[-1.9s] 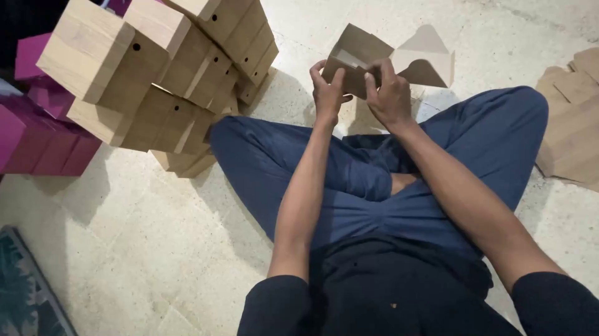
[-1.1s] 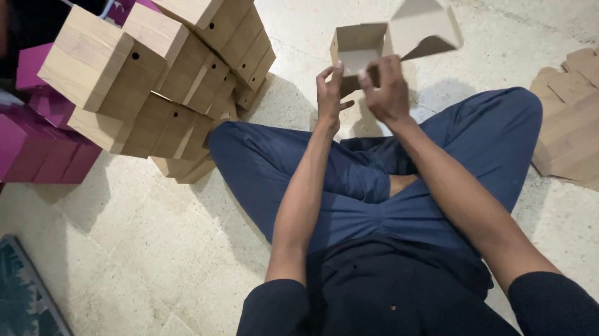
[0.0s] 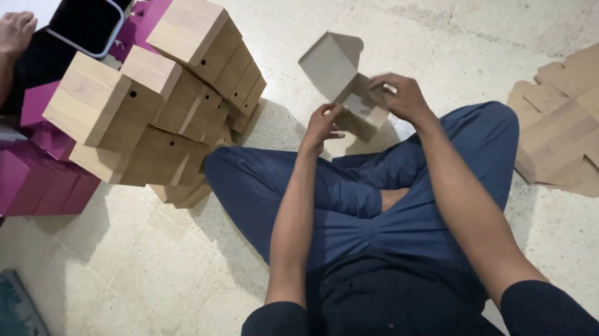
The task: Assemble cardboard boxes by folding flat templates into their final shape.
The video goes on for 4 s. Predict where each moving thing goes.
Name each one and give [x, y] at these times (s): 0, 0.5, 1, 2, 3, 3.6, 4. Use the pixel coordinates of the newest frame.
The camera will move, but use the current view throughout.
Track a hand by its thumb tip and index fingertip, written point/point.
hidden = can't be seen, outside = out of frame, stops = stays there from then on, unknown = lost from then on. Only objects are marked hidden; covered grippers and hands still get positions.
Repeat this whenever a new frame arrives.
wood-patterned cardboard box: [358, 101] [345, 86] [350, 91] [345, 86] [357, 93] [354, 99] [353, 109]
left hand: [342, 105]/[336, 105] [335, 93]/[319, 88] [346, 97]/[339, 92] [344, 91]/[311, 76] [352, 95]/[342, 80] [337, 89]/[333, 78] [328, 102]/[330, 74]
right hand: [382, 92]/[367, 89] [364, 99]/[360, 86] [362, 98]/[367, 99] [353, 106]/[362, 73] [354, 102]/[362, 104] [357, 100]/[362, 103] [356, 108]/[359, 106]

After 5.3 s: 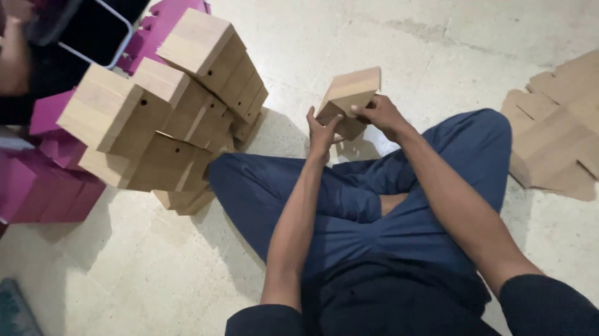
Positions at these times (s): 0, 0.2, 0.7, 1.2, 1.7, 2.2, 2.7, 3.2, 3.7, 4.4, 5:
wood-patterned cardboard box: [350, 101] [352, 97] [347, 98] [339, 92] [330, 97] [356, 98] [358, 107] [356, 111] [359, 107] [354, 109] [355, 93]
left hand: [343, 114]/[313, 107] [346, 114]/[317, 102] [339, 115]/[320, 107] [325, 102]/[316, 104] [307, 96]/[304, 108] [317, 103]/[320, 114] [354, 130]/[353, 100] [355, 130]/[353, 109] [354, 129]/[356, 107] [353, 124]/[352, 104] [357, 122]/[307, 76]
right hand: [347, 108]/[350, 102] [351, 104]/[353, 101] [340, 109]/[350, 121] [344, 113]/[349, 107] [359, 110]/[365, 86] [363, 118]/[381, 68] [369, 125]/[369, 83] [357, 110]/[361, 94] [357, 107]/[367, 94] [368, 111]/[354, 90] [362, 114]/[373, 78]

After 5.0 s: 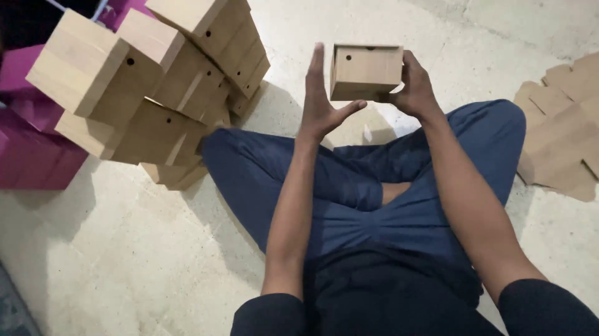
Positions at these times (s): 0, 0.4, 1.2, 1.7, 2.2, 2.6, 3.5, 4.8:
wood-patterned cardboard box: [366, 72] [364, 65] [357, 94] [355, 96] [362, 78] [356, 87] [363, 74] [172, 19]
left hand: [368, 103]/[319, 47] [358, 86]/[326, 48] [346, 78]/[331, 77] [352, 88]/[334, 83] [345, 105]/[332, 75] [338, 104]/[328, 90] [354, 103]/[322, 83] [216, 55]/[133, 29]
right hand: [372, 95]/[387, 56] [370, 82]/[394, 40] [352, 114]/[373, 75] [363, 84]/[369, 80] [376, 99]/[390, 63] [379, 99]/[392, 76] [384, 97]/[390, 89] outside

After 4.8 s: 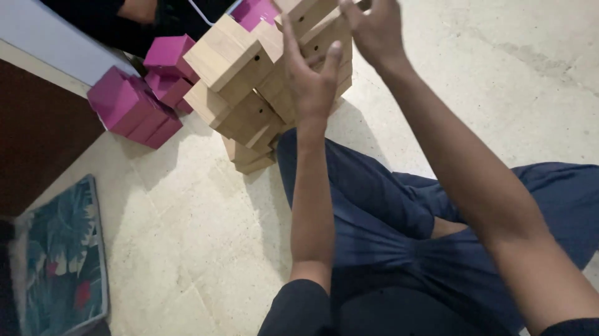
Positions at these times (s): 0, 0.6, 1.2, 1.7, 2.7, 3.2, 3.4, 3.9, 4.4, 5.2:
wood-patterned cardboard box: [313, 11] [272, 10] [304, 15] stops
flat cardboard box template: outside outside outside outside outside outside outside outside [583, 119] [485, 106]
left hand: [339, 43]/[282, 14] [322, 54]/[267, 36] [499, 153]/[506, 148] [558, 232]/[525, 224] [558, 229]/[525, 224] [559, 231]/[526, 225] [560, 231]/[527, 225] [513, 152]/[459, 86] [437, 139]/[443, 127] [419, 166]/[437, 146]
right hand: outside [307, 28]/outside outside outside outside outside outside outside outside [473, 160]/[461, 139]

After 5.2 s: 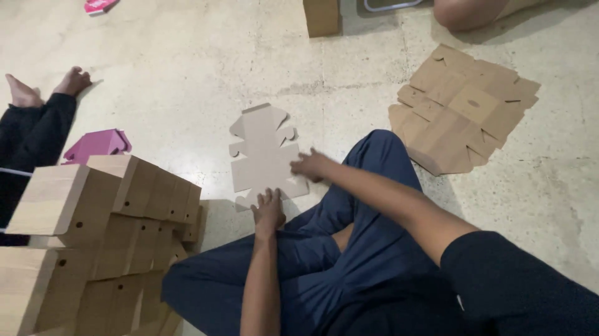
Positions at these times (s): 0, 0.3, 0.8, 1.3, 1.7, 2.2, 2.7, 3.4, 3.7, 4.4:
flat cardboard box template: [265, 157] [275, 159] [271, 155] [262, 166] [254, 162] [255, 157] [254, 156] [256, 159] [255, 164] [266, 166]
left hand: [276, 215]/[277, 190] [304, 218]/[287, 179] [297, 205]/[293, 177] [295, 196]/[285, 192] [272, 176]/[265, 176] [284, 203]/[283, 184] [277, 201]/[280, 185] [267, 210]/[269, 201] [270, 203]/[254, 183] [294, 192]/[295, 179]
right hand: [308, 178]/[290, 172] [310, 210]/[292, 173] [309, 197]/[295, 173] [306, 195]/[296, 174] [294, 169]/[298, 160] [301, 172]/[294, 168] [307, 187]/[286, 181] [320, 187]/[298, 178] [301, 163]/[308, 162] [322, 137]/[324, 110]

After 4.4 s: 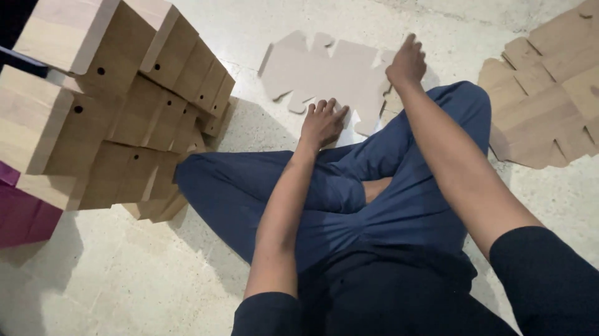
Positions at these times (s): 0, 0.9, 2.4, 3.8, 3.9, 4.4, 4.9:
flat cardboard box template: [328, 79] [301, 98] [300, 99] [320, 84] [322, 84] [313, 85] [318, 82]
left hand: [340, 120]/[346, 106] [326, 124]/[334, 105] [329, 126]/[338, 111] [308, 124]/[315, 102] [310, 123]/[316, 102] [314, 127]/[330, 100] [318, 121]/[330, 107]
right hand: [395, 68]/[414, 34] [364, 124]/[338, 99] [353, 104]/[359, 91] [338, 127]/[316, 120] [340, 123]/[318, 120] [344, 93]/[351, 72] [346, 131]/[338, 116]

